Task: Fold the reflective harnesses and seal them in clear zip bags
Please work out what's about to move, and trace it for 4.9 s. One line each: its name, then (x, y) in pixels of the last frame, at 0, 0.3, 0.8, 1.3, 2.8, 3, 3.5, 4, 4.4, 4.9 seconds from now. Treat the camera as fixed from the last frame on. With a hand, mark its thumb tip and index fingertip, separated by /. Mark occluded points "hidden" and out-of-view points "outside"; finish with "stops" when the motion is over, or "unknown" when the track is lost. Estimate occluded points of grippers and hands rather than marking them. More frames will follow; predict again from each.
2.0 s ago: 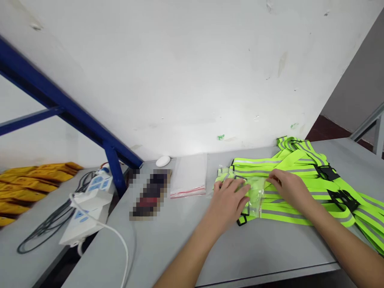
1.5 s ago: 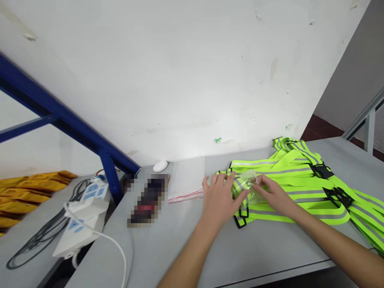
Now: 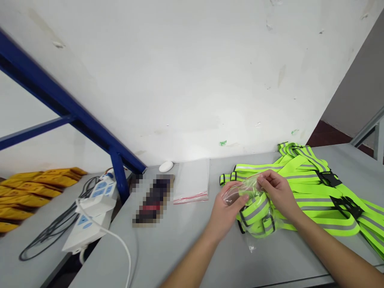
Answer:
clear zip bag with folded reflective harness: (257, 213) (255, 213) (256, 212) (252, 217) (256, 214) (257, 213) (258, 213) (257, 217) (255, 217) (254, 220)
left hand: (249, 194)/(243, 186) (236, 184)/(242, 185) (243, 192)/(239, 189) (241, 191)/(238, 193) (238, 189)/(238, 191) (237, 189)/(236, 193) (241, 191)/(243, 191) (248, 198)/(246, 193) (243, 193)/(245, 195) (249, 196)/(249, 197)
right hand: (258, 177)/(259, 183) (257, 178)/(257, 183) (258, 177)/(259, 184) (255, 186)/(257, 192) (258, 188)/(261, 190) (258, 188)/(261, 191) (259, 189)/(262, 191) (257, 190)/(259, 194) (259, 194)/(261, 192) (259, 193)/(263, 194)

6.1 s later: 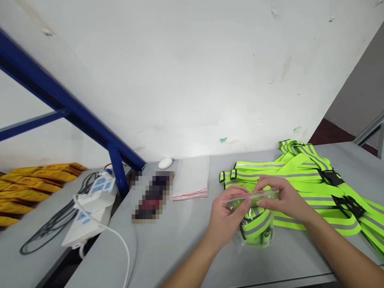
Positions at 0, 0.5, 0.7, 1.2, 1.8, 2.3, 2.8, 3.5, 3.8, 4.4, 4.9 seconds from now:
clear zip bag with folded reflective harness: (256, 222) (257, 222) (257, 223) (256, 224) (255, 225) (257, 218) (257, 217) (257, 214) (255, 220) (254, 200) (254, 199)
left hand: (251, 199)/(249, 198) (251, 200)/(249, 199) (250, 200)/(249, 201) (251, 199)/(248, 200) (250, 200)/(249, 201) (245, 195)/(244, 194) (245, 194)/(243, 193) (244, 192)/(246, 184) (248, 192)/(255, 195) (265, 202)/(258, 179) (263, 203)/(256, 182)
right hand: (255, 202)/(256, 197) (254, 198)/(257, 199) (253, 199)/(257, 200) (257, 198)/(261, 199) (255, 200)/(259, 201) (259, 194)/(268, 197) (266, 193)/(272, 196) (265, 185)/(269, 189) (263, 190)/(264, 198) (260, 202)/(252, 180) (260, 208)/(252, 183)

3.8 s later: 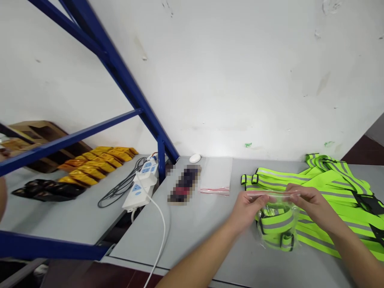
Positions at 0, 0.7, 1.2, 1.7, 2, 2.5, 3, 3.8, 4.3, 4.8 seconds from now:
clear zip bag with folded reflective harness: (277, 223) (274, 206) (274, 206) (278, 225) (291, 235) (303, 173) (268, 172) (268, 167) stops
left hand: (272, 195)/(278, 200) (287, 210)/(280, 187) (284, 210)/(277, 189) (279, 199)/(279, 200) (271, 196)/(271, 185) (275, 205)/(272, 189) (266, 176)/(267, 166) (271, 170)/(268, 158) (270, 176)/(265, 161) (267, 172)/(265, 160)
right hand: (287, 196)/(287, 205) (280, 210)/(273, 186) (279, 216)/(272, 189) (276, 231)/(275, 198) (294, 265)/(279, 224) (294, 167)/(296, 167) (274, 175)/(274, 161) (265, 173)/(268, 157) (266, 179)/(264, 162) (266, 175)/(269, 158)

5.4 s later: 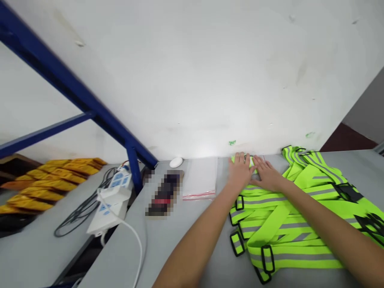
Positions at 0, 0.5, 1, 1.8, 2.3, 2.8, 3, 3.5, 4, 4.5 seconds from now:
neon reflective harness with black buckle: (327, 236) (327, 236) (327, 236) (338, 217) (344, 223) (340, 220) (334, 217) (334, 213) (328, 214) (331, 215)
left hand: (255, 165)/(249, 154) (254, 164)/(248, 154) (328, 202)/(319, 180) (338, 182)/(346, 179) (328, 170)/(329, 161) (335, 176)/(334, 173) (343, 187)/(343, 190) (343, 185)/(341, 193) (348, 191)/(344, 195) (353, 196)/(349, 200)
right hand: (249, 180)/(252, 159) (269, 195)/(268, 173) outside (371, 215)/(372, 210) outside outside/(382, 223) (379, 211)/(371, 217) (370, 199)/(365, 207) (362, 200)/(357, 206) (362, 196)/(355, 195)

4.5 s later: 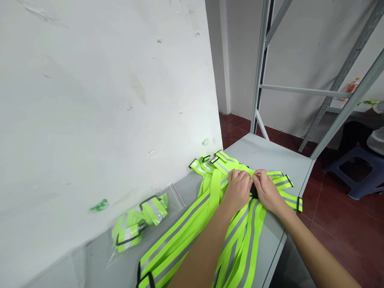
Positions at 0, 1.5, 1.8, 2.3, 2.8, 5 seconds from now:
neon reflective harness with black buckle: (240, 220) (241, 213) (245, 217) (237, 236) (240, 230) (242, 214)
right hand: (255, 176)/(253, 177) (308, 197)/(307, 189) (316, 201)/(313, 195) (319, 208)/(314, 198) (303, 211)/(297, 204) (308, 200)/(312, 199)

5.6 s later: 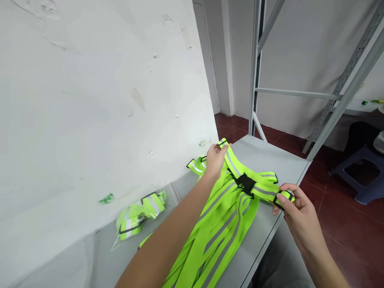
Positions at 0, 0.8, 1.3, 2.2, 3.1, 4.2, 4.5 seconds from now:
neon reflective harness with black buckle: (224, 214) (228, 221) (230, 213) (235, 210) (226, 208) (221, 221) (218, 220)
left hand: (230, 146)/(227, 146) (247, 198)/(256, 186) (245, 190)/(253, 179) (251, 187)/(258, 172) (256, 202)/(255, 187) (258, 209)/(253, 188) (257, 210)/(252, 188)
right hand: (277, 194)/(279, 190) (284, 204)/(286, 201) (263, 191)/(266, 189) (286, 198)/(286, 189) (257, 176)/(259, 170) (241, 173)/(245, 174) (241, 175)/(246, 173)

